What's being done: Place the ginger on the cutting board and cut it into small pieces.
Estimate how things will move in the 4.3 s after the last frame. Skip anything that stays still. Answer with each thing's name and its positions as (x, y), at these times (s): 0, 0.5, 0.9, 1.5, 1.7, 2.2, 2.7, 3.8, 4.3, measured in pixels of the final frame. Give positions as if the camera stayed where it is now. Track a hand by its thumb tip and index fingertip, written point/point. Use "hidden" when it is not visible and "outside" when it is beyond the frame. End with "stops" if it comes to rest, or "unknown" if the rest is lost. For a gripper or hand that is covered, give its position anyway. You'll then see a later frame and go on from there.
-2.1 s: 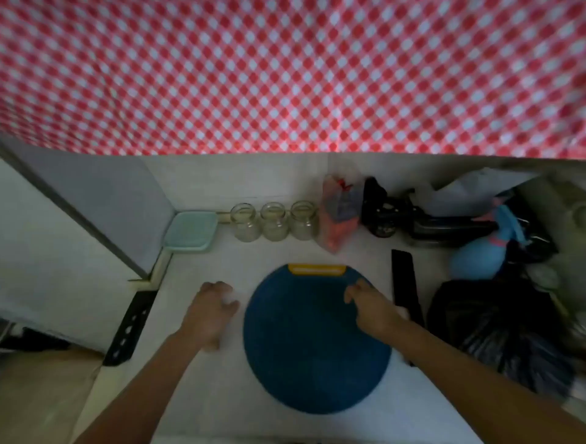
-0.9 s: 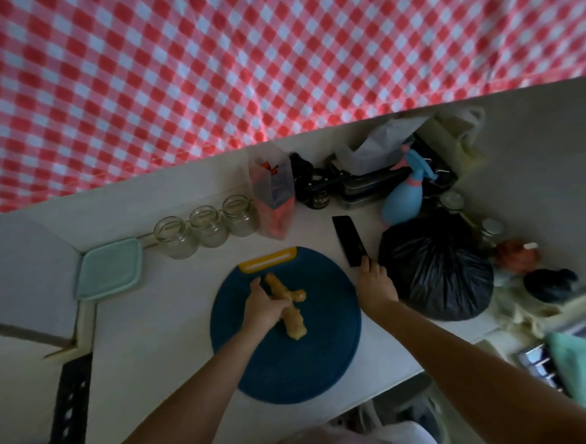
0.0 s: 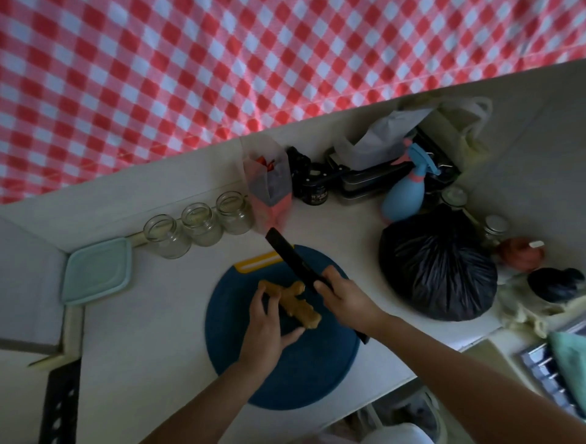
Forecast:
black kitchen knife: (316, 283) (298, 284) (293, 283) (288, 283) (286, 283) (286, 284) (287, 285) (290, 288) (297, 289)
left hand: (304, 335)/(281, 296) (311, 324)/(282, 293) (310, 323)/(291, 289) (309, 325)/(291, 295) (309, 324)/(290, 295) (310, 328)/(287, 298) (312, 329)/(287, 300) (311, 332)/(287, 301) (309, 329)/(287, 293)
right hand: (315, 281)/(322, 289) (299, 279)/(305, 288) (295, 277)/(300, 285) (290, 279)/(293, 286) (289, 288)/(295, 291) (286, 291)/(296, 291) (296, 298)/(302, 288) (294, 299)/(303, 290) (299, 287)/(311, 291)

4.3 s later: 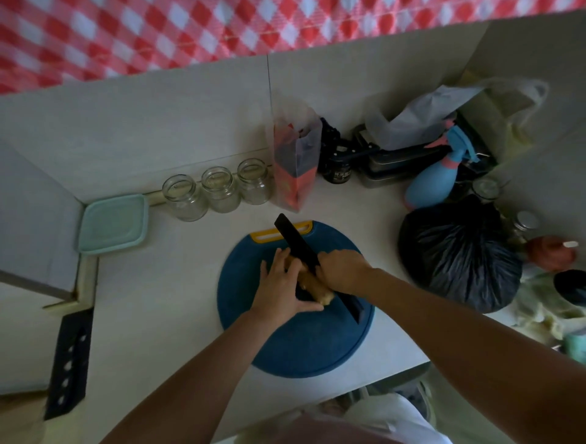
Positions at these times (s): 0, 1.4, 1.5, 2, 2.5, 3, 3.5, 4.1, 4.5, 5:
ginger root: (309, 282) (243, 273) (243, 273) (243, 273) (256, 266) (272, 293) (286, 296) (294, 292) (296, 293) (298, 295)
black kitchen knife: (315, 265) (362, 273) (367, 275) (367, 277) (354, 272) (340, 279) (330, 291) (318, 293) (319, 296) (323, 291)
left hand: (322, 305)/(303, 267) (318, 267)/(333, 257) (324, 269)/(335, 263) (328, 268)/(318, 282) (269, 282)/(249, 249) (275, 305)/(269, 289) (300, 304)/(294, 275) (301, 302)/(299, 280) (298, 303)/(299, 287) (297, 305)/(296, 294)
right hand: (316, 263)/(327, 268) (361, 277)/(371, 284) (364, 279)/(376, 288) (363, 276)/(372, 290) (353, 270)/(362, 286) (338, 287)/(345, 290) (329, 298)/(338, 297) (318, 302)/(334, 317) (322, 306)/(330, 321) (325, 293)/(341, 328)

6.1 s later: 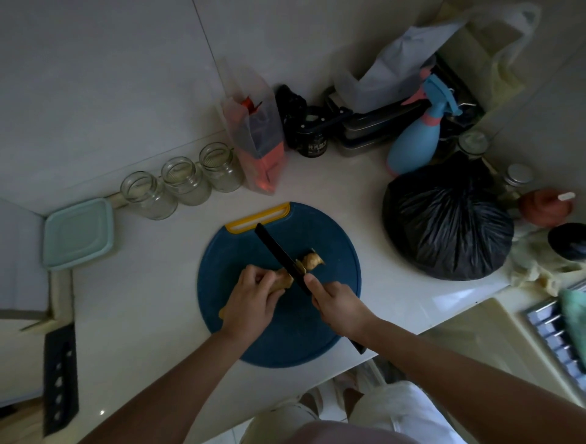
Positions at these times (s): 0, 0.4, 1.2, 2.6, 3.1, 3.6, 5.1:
right hand: (304, 274)/(325, 307) (306, 273)/(323, 306) (302, 266)/(321, 297) (306, 268)/(325, 302) (307, 271)/(327, 306) (304, 272)/(321, 307) (298, 278)/(313, 315)

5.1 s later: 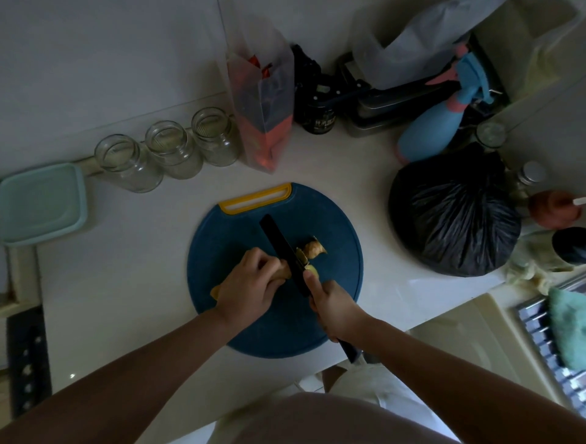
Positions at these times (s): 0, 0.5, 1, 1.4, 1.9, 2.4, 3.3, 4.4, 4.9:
black kitchen knife: (305, 283) (290, 266) (291, 271) (292, 276) (283, 260) (302, 278) (307, 283) (297, 272) (302, 283)
right hand: (302, 269)/(315, 307) (291, 256)/(297, 283) (291, 265)/(301, 297) (292, 270)/(300, 304) (282, 250)/(293, 289) (301, 257)/(317, 299) (305, 259)/(318, 304) (296, 250)/(304, 290) (301, 263)/(310, 302)

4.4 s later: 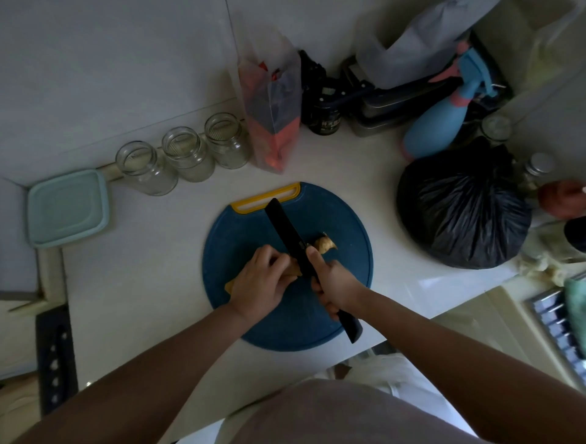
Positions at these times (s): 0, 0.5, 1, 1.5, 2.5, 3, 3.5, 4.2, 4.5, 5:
ginger root: (290, 269) (292, 271) (291, 268) (289, 269) (290, 269) (234, 289) (289, 269) (235, 292) (285, 269) (283, 272)
black kitchen knife: (309, 267) (315, 278) (309, 269) (313, 279) (311, 281) (292, 258) (312, 292) (296, 263) (298, 268) (309, 291)
right hand: (308, 246)/(316, 285) (313, 258)/(323, 296) (305, 251)/(314, 286) (307, 259)/(314, 291) (306, 265)/(314, 300) (293, 244)/(299, 273) (312, 279)/(321, 317) (302, 252)/(301, 246) (304, 257)/(298, 262) (308, 274)/(303, 301)

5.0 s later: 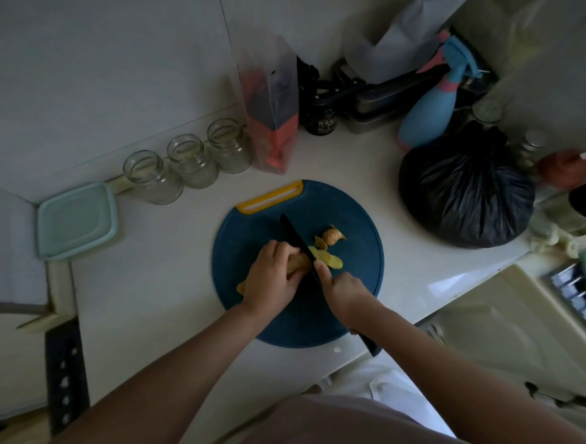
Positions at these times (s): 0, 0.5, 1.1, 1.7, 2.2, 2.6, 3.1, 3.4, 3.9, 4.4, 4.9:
ginger root: (293, 265) (278, 267) (279, 267) (280, 270) (287, 270) (289, 269) (290, 269) (291, 270) (290, 268) (287, 268) (285, 271)
black kitchen knife: (321, 278) (317, 262) (315, 272) (315, 276) (319, 277) (319, 273) (303, 262) (312, 271) (317, 277) (306, 268) (318, 283)
left hand: (303, 275)/(295, 257) (295, 275)/(281, 258) (295, 277)/(280, 263) (297, 277)/(289, 257) (297, 276)/(287, 268) stops
right hand: (318, 261)/(316, 289) (314, 239)/(328, 278) (310, 252)/(331, 292) (308, 259)/(327, 297) (310, 256)/(331, 294) (306, 251)/(330, 289) (290, 241)/(313, 276) (300, 249)/(325, 286) (306, 253)/(329, 292) (301, 245)/(308, 266) (308, 258)/(332, 302)

